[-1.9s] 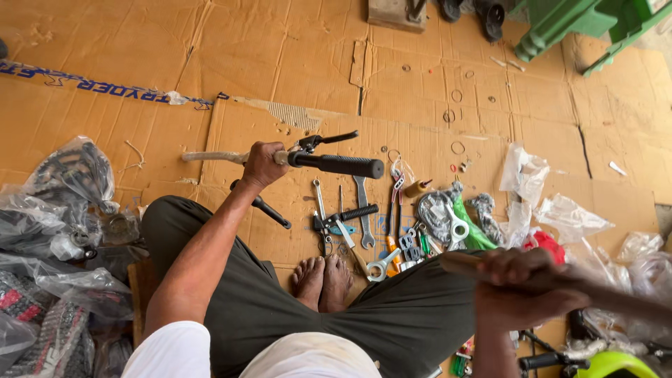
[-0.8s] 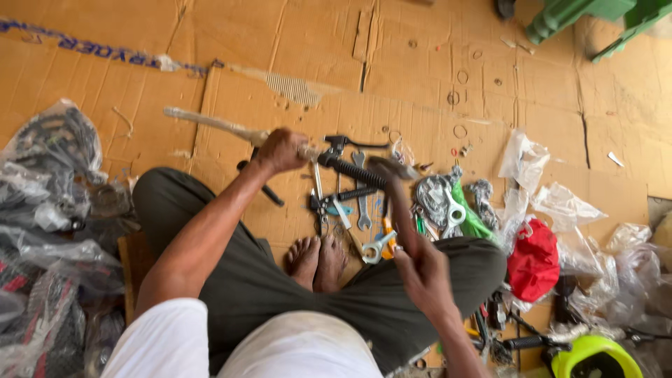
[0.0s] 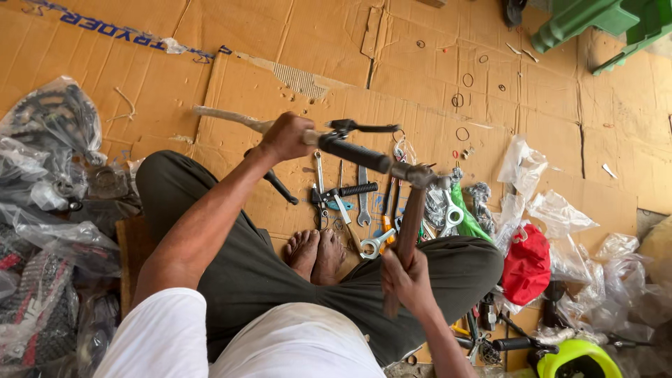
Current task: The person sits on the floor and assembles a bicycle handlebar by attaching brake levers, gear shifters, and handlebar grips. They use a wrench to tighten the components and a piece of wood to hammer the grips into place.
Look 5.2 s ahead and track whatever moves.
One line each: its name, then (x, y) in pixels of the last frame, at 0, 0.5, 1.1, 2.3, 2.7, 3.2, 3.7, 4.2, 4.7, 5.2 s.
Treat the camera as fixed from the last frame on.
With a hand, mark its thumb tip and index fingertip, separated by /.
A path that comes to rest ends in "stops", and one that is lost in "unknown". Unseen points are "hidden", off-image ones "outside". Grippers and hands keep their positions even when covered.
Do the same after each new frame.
wrapped bicycle handlebar with black grip and brake lever: (273, 129) (267, 131) (258, 121) (263, 119) (290, 114) (293, 121) (287, 124) (293, 125) (295, 125) (298, 127)
wooden-handled hammer: (412, 223) (418, 211) (518, 301) (380, 137) stops
teal T-handle hex key: (338, 204) (338, 204) (338, 204) hidden hidden (387, 179) (361, 132) (334, 136) (340, 137) (314, 153)
left hand: (314, 136)/(302, 140) (310, 139)/(301, 142) (308, 133)/(294, 135) (316, 141)/(319, 145) (322, 160)/(324, 161) (301, 179)/(320, 190) (298, 184)/(321, 205) (305, 184)/(326, 208) (309, 185)/(328, 203) (312, 187)/(329, 204)
right hand: (414, 261)/(409, 261) (416, 251)/(418, 259) (456, 271)/(442, 267) (343, 208)/(343, 187) (339, 208)/(344, 192) (385, 192)/(385, 172) (365, 140)/(376, 128) (337, 145)/(341, 130) (344, 144)/(351, 134) (325, 152)/(313, 147)

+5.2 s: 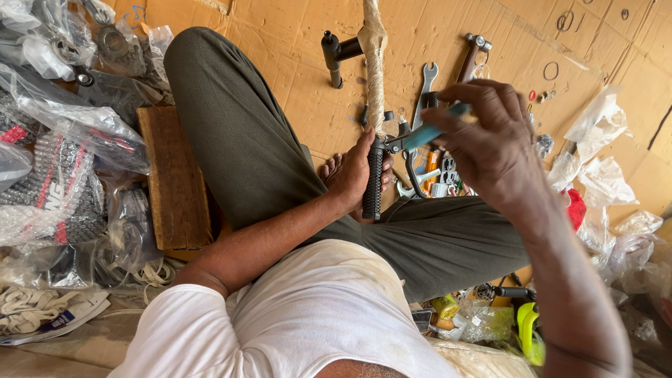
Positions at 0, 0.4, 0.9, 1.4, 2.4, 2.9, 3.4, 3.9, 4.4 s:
wrapped bicycle handlebar with black grip and brake lever: (373, 38) (374, 39) (379, 40) (387, 49) (387, 53) (399, 33) (407, 35) (381, 53) (384, 53)
teal T-handle hex key: (430, 130) (434, 98) (435, 114) (443, 127) (451, 148) (462, 146) (474, 144) (434, 170) (430, 100)
left hand: (368, 128)/(380, 151) (369, 129)/(381, 153) (373, 136)/(383, 156) (375, 142)/(385, 165) (375, 147)/(384, 164) (390, 131)/(400, 150) (400, 131)/(408, 154) (370, 140)/(378, 174) (361, 133)/(365, 160)
right hand: (440, 125)/(429, 116) (434, 157)/(418, 125) (474, 146)/(430, 126) (441, 163)/(421, 107) (469, 158)/(448, 125) (404, 93)/(399, 66) (401, 139)/(392, 96) (454, 149)/(455, 138) (449, 168)/(420, 122)

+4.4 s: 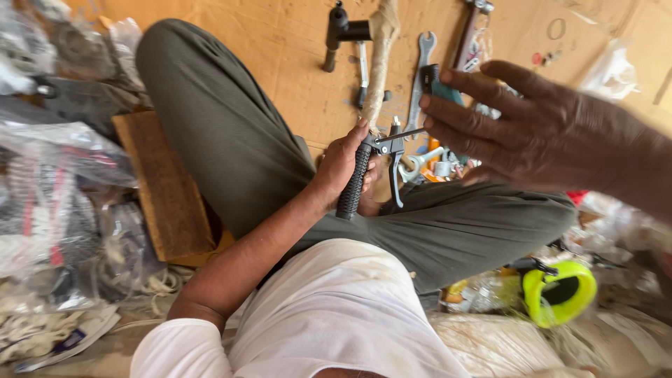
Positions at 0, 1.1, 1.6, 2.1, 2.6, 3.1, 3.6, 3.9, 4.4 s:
wrapped bicycle handlebar with black grip and brake lever: (384, 26) (388, 14) (394, 31) (403, 34) (398, 63) (338, 62) (340, 52) (326, 26) (305, 20)
teal T-handle hex key: (446, 97) (463, 114) (406, 152) (478, 113) (406, 92) (392, 87) stops
left hand: (363, 123)/(368, 151) (402, 114)/(409, 132) (367, 124)/(371, 151) (416, 120)/(412, 140) (303, 117)/(274, 119) outside (418, 103)/(392, 96) (401, 94)/(383, 86) (426, 70)/(392, 76)
right hand: (468, 170)/(434, 121) (482, 74)/(498, 49) (438, 169)/(446, 120) (517, 98)/(520, 99) (430, 114)/(452, 86) (440, 101)/(454, 91) (440, 161)/(446, 129) (456, 150)/(470, 123) (472, 131)/(478, 120)

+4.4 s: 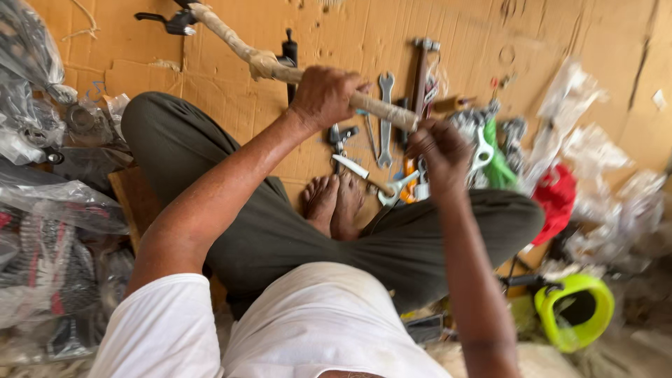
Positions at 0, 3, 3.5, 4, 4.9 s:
wrapped bicycle handlebar with black grip and brake lever: (265, 66) (276, 29) (263, 17) (264, 5) (313, 43)
left hand: (373, 91)/(346, 100) (304, 56)/(272, 59) (294, 46)/(266, 48) (294, 36)/(263, 40) (353, 62)/(335, 69)

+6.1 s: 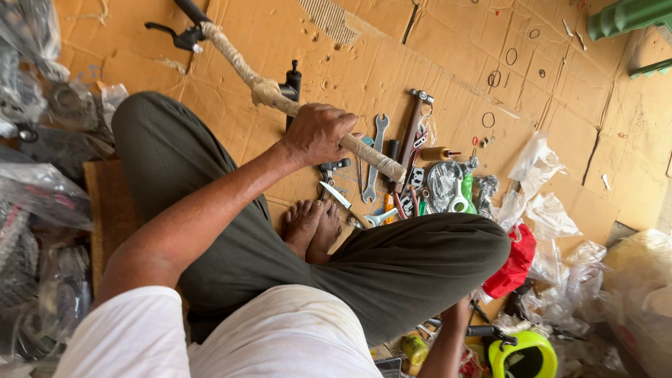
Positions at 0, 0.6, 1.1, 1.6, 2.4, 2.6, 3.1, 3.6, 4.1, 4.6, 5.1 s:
wrapped bicycle handlebar with black grip and brake lever: (267, 92) (278, 98) (279, 99) (275, 98) (277, 99) (276, 98) (273, 103) (271, 101) (271, 99) (274, 107) (284, 94)
left hand: (362, 138)/(342, 133) (369, 145)/(360, 134) (378, 142)/(363, 137) (376, 140)/(361, 137) (375, 140)/(361, 135) (375, 141)/(361, 135) (368, 147)/(355, 140) (363, 141)/(349, 142) (360, 138)/(345, 140) (362, 145)/(349, 145) (366, 135)/(357, 133)
right hand: (458, 272)/(466, 272) (429, 179)/(426, 172) (422, 176)/(428, 181) (446, 220)/(453, 228) (412, 173)/(418, 173) (414, 170)/(417, 169) (407, 168)/(410, 167) (399, 158)/(393, 172) (388, 163)/(385, 175) (371, 164)/(366, 149) (404, 169)/(411, 158)

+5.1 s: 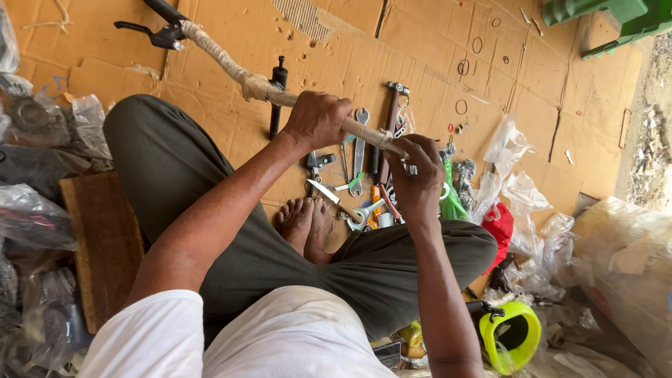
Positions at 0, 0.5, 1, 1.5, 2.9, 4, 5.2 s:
wrapped bicycle handlebar with black grip and brake lever: (256, 87) (257, 88) (256, 89) (257, 89) (259, 83) (261, 84) (188, 50)
left hand: (345, 121)/(336, 120) (351, 115)/(340, 119) (350, 116)/(338, 119) (348, 123)/(339, 124) (337, 114)/(319, 117) (334, 118)/(316, 120) (247, 87)/(241, 76)
right hand: (387, 151)/(393, 140) (394, 146)/(396, 139) (394, 144)/(396, 144) (384, 168)/(387, 165) (378, 167)/(380, 161) (389, 171)/(400, 158) (422, 209)/(445, 199)

